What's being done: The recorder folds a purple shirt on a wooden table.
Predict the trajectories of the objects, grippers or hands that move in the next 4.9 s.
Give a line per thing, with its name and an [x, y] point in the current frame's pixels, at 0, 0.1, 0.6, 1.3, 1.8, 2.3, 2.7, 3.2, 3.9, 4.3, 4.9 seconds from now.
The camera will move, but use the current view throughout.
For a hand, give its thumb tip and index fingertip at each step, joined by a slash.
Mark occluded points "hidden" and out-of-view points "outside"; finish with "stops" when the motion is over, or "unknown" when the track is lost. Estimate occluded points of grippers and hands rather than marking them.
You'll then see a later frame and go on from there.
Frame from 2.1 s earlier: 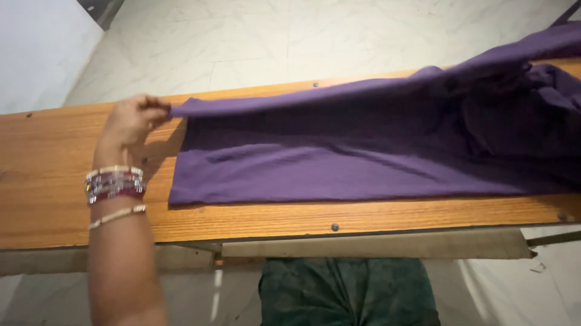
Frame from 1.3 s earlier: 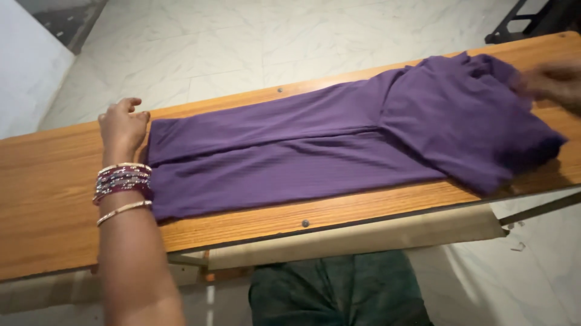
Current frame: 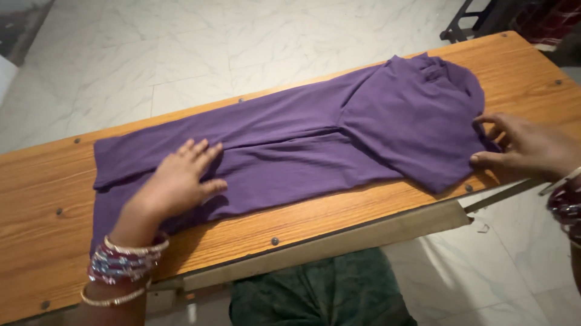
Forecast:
purple shirt: [300, 145] [296, 145] [299, 139] [288, 157] [260, 145] [264, 152] [262, 149] [261, 150] [268, 154] [275, 154] [290, 185]
left hand: [223, 181]/[216, 144] [229, 194]/[220, 153] [337, 199]/[341, 157] [400, 126]/[398, 131] [334, 79]/[337, 91] [344, 97]/[332, 82] [350, 111]/[350, 108] [345, 109]/[335, 107] [361, 124]/[365, 109] [379, 136]/[381, 136] [409, 75]/[413, 78]
right hand: [472, 154]/[486, 128] [473, 161]/[482, 128] [496, 159]/[472, 142] [478, 77]/[469, 83] [384, 53]/[377, 40] [387, 56]/[382, 46] [420, 76]/[410, 73] [398, 78]/[399, 65] [439, 91]/[435, 73] [468, 125]/[459, 117] [559, 28]/[551, 37]

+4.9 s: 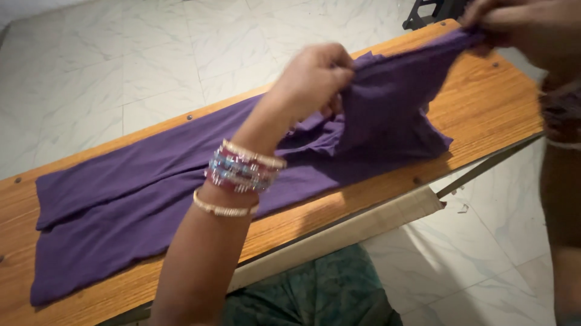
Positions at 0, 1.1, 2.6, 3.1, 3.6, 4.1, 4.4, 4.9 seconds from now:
purple shirt: [259, 192] [239, 170] [265, 146] [268, 161] [275, 167] [264, 154] [262, 152] [259, 153]
left hand: [355, 75]/[360, 78] [345, 107]/[338, 99] [43, 273]/[39, 276] [42, 309]/[32, 314] [90, 285]/[72, 290] [95, 283]/[76, 291] [98, 297]/[83, 303] [89, 249]/[75, 242]
right hand: [489, 21]/[483, 30] [408, 99]/[405, 84] unknown

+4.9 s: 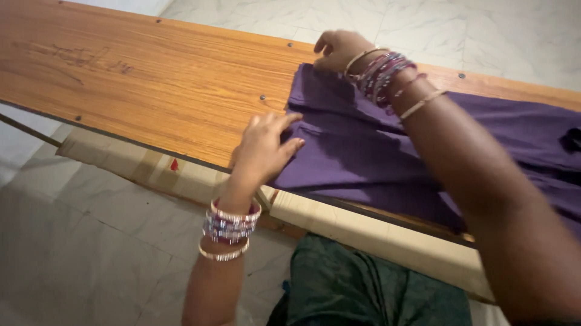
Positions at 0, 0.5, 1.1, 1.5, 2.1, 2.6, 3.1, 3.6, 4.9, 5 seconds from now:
purple shirt: [490, 145] [483, 153] [491, 157] [500, 159] [447, 148] [431, 139] [450, 148] [438, 152] [453, 150] [454, 151]
left hand: [298, 138]/[289, 126] [295, 122]/[292, 116] [282, 125]/[269, 124] [261, 187]/[266, 175] [486, 132]/[479, 127] outside outside outside outside outside
right hand: [319, 71]/[324, 60] [477, 241]/[474, 223] [487, 241]/[483, 221] [473, 263]/[467, 198] outside outside outside outside outside outside

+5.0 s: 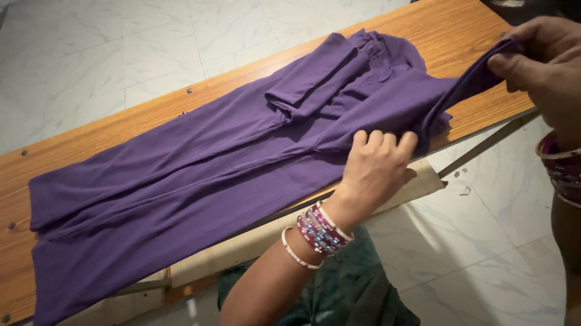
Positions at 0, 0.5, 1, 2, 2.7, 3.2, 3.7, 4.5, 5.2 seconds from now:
purple shirt: [245, 165] [243, 168] [237, 167] [236, 165] [231, 161] [271, 154] [283, 145] [256, 147] [243, 159]
left hand: [408, 158]/[405, 151] [416, 161]/[406, 160] [329, 90]/[326, 91] [369, 158]/[370, 131] [305, 135]/[290, 125] [227, 204]/[199, 166] [49, 166]/[38, 178] [124, 221]/[100, 185] [166, 263]/[127, 221]
right hand: [492, 52]/[498, 48] [494, 69]/[496, 67] [412, 52]/[411, 47] [399, 105]/[391, 85] [356, 62]/[340, 52] [319, 176]/[294, 136] [270, 101]/[264, 88] [221, 186]/[193, 148] [221, 292]/[179, 237]

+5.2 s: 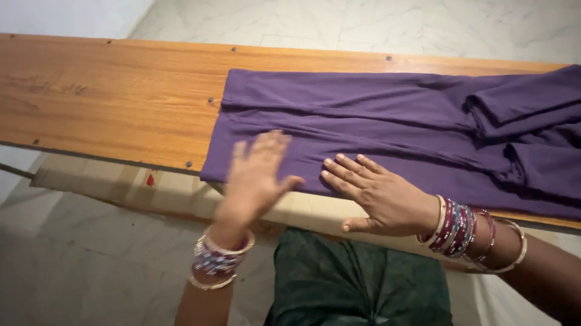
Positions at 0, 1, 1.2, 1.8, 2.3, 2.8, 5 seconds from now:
purple shirt: [418, 136] [408, 139] [413, 139] [399, 149] [455, 147] [445, 149] [436, 130]
left hand: [304, 185]/[291, 140] [223, 156]/[186, 139] [224, 165]/[188, 147] [231, 176]/[197, 150] [379, 195]/[409, 177] [383, 201]/[410, 186] [280, 184]/[284, 180]
right hand: [341, 230]/[325, 171] [288, 77]/[286, 72] [252, 69]/[249, 60] [278, 49]/[266, 45] [394, 66]/[383, 65] [340, 104]/[328, 90] [353, 166]/[340, 163]

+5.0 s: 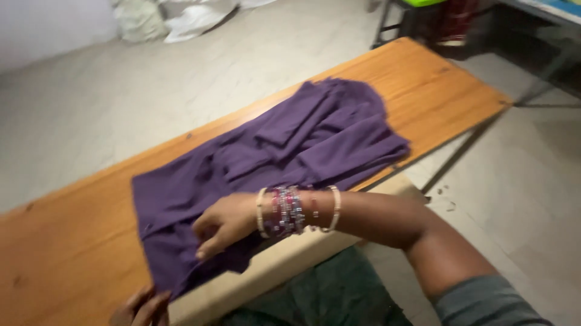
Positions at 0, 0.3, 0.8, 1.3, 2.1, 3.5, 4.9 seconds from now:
purple shirt: [268, 168] [275, 161] [275, 170] [266, 169] [271, 166] [294, 155] [254, 172]
left hand: [163, 305]/[163, 300] [156, 297]/[155, 289] [164, 304]/[163, 295] [152, 295]/[128, 283] [149, 301]/[92, 299] [221, 209]/[199, 189] [222, 253]/[208, 236]
right hand: [206, 256]/[197, 257] [206, 230]/[212, 229] [230, 169]/[235, 165] [210, 187]/[207, 185] [135, 172]/[125, 182] [228, 94]/[222, 89] [395, 141]/[403, 137]

